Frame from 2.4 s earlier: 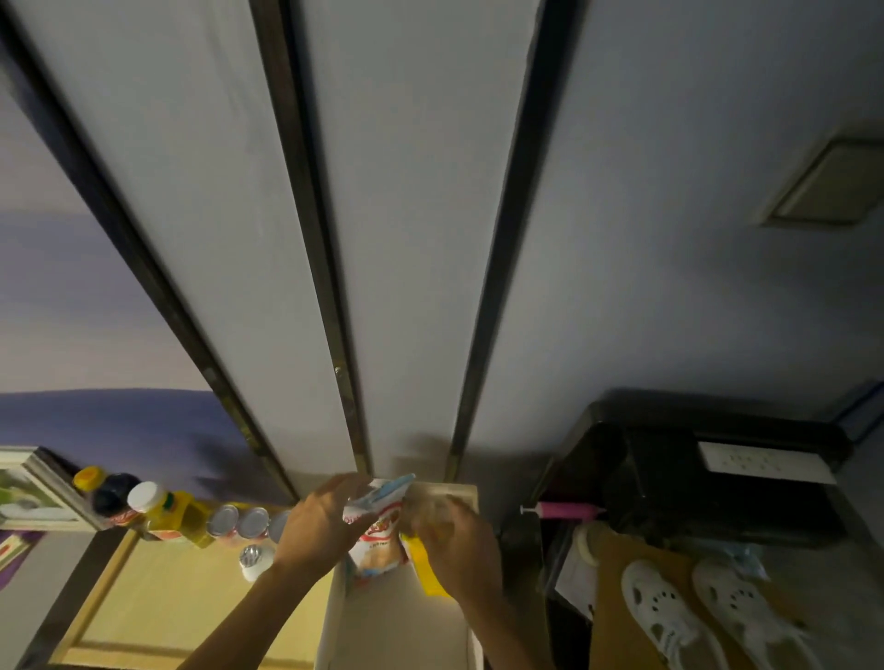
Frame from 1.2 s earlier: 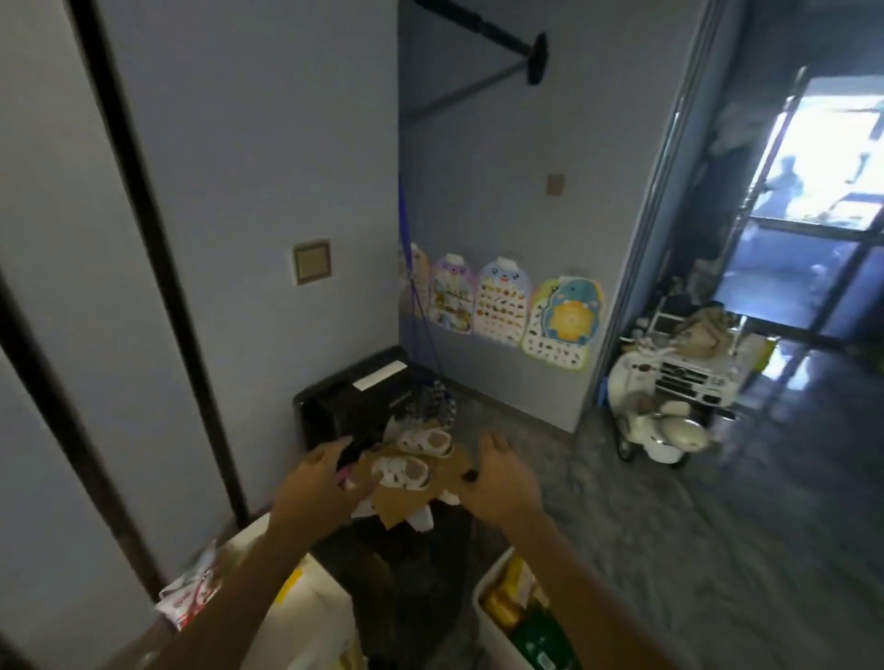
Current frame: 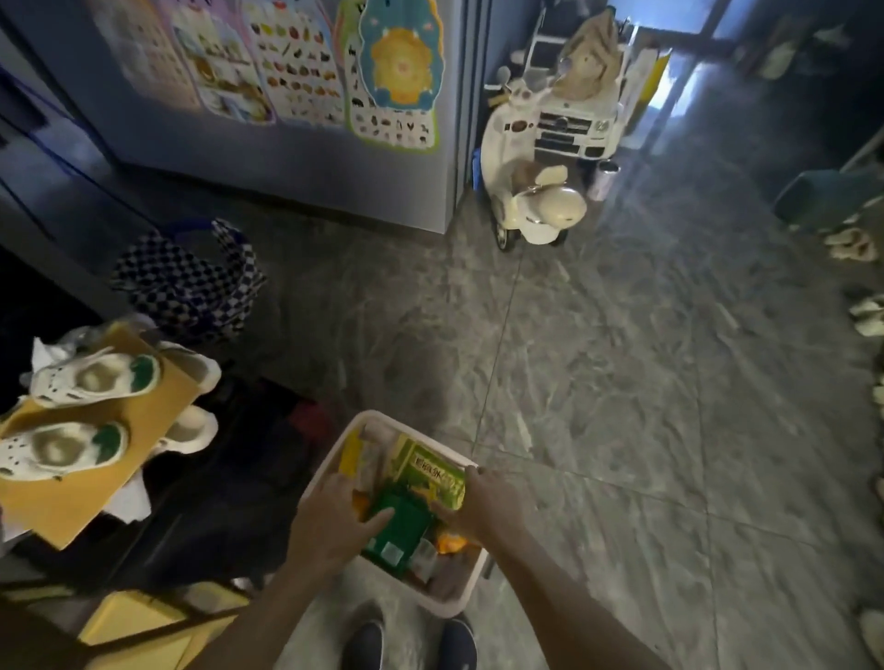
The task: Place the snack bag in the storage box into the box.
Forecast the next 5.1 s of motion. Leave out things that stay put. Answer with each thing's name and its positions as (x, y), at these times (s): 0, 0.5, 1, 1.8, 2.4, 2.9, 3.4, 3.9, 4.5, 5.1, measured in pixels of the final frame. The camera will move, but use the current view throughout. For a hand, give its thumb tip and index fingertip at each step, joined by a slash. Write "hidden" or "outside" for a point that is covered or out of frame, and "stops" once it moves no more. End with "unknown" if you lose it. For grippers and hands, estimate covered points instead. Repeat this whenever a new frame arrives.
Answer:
dark green snack bag: (398, 528) (398, 527) (401, 534) (367, 464) (242, 325) outside outside outside outside outside
yellow-green snack bag: (430, 474) (419, 467) (413, 479) (415, 412) (340, 261) outside outside outside outside outside
left hand: (398, 506)/(362, 490) (402, 525)/(370, 497) (398, 535)/(377, 508) (356, 471)/(350, 435) (226, 339)/(214, 286) outside outside outside outside outside
right hand: (426, 498)/(461, 475) (421, 498)/(452, 470) (436, 496)/(444, 487) (441, 432)/(442, 426) (382, 290)/(398, 272) (74, 328)/(107, 291) outside outside outside outside

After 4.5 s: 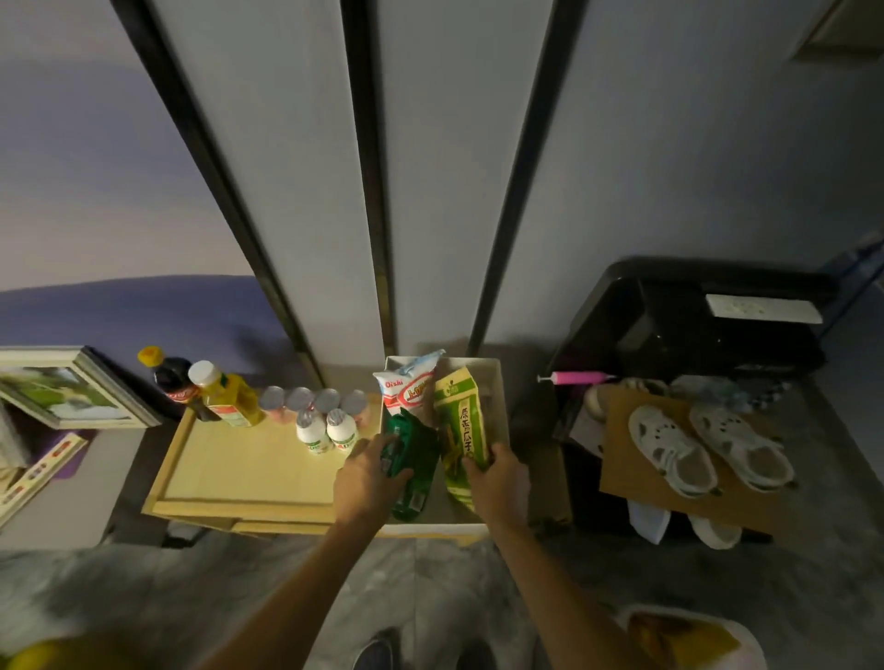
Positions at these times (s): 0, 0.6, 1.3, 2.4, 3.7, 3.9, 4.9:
yellow-green snack bag: (461, 430) (464, 423) (474, 450) stops
left hand: (411, 470)/(393, 435) (422, 472)/(410, 437) (487, 388)/(419, 312) outside outside outside outside
right hand: (462, 459)/(479, 452) (469, 445)/(488, 435) (533, 391)/(604, 320) outside outside outside outside

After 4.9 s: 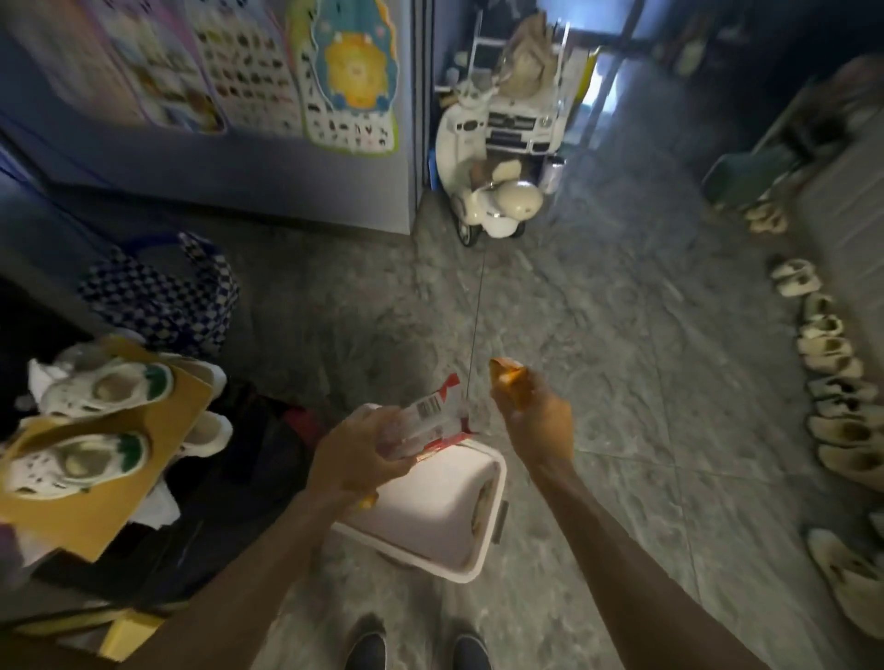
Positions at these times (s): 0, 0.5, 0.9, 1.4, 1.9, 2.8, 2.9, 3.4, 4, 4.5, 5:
long red and white snack pack: (421, 421) (288, 271) (10, 253) outside hidden outside outside outside outside stops
small orange snack packet: (510, 376) (486, 250) (331, 196) outside outside outside outside outside outside stops
left hand: (426, 453)/(405, 410) (317, 322)/(286, 280) (107, 302)/(53, 236) outside unknown
right hand: (493, 386)/(515, 375) (458, 262)/(496, 248) (303, 220)/(359, 199) outside outside outside outside outside outside unknown

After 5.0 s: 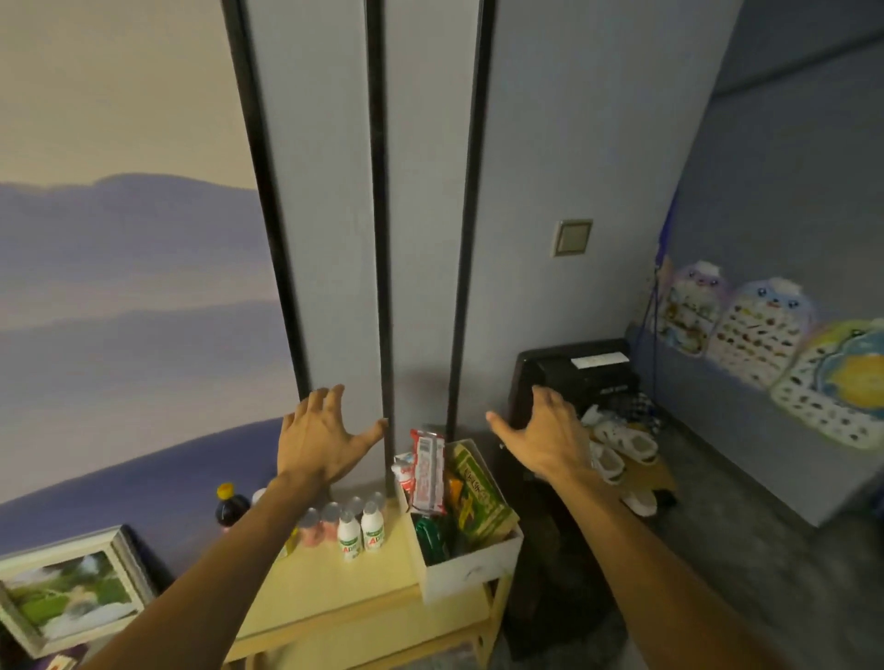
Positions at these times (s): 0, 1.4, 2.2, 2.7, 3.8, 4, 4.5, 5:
small orange snack packet: (725, 643) (725, 643) (686, 649) (670, 652) (777, 444) (739, 420) (542, 420) (415, 410)
yellow and clear snack bag: (757, 624) (757, 624) (724, 623) (711, 623) outside (837, 421) (610, 390) (470, 387)
left hand: (389, 413)/(340, 383) (750, 651)/(685, 588) unknown
right hand: (487, 410)/(536, 380) (779, 657)/outside unknown

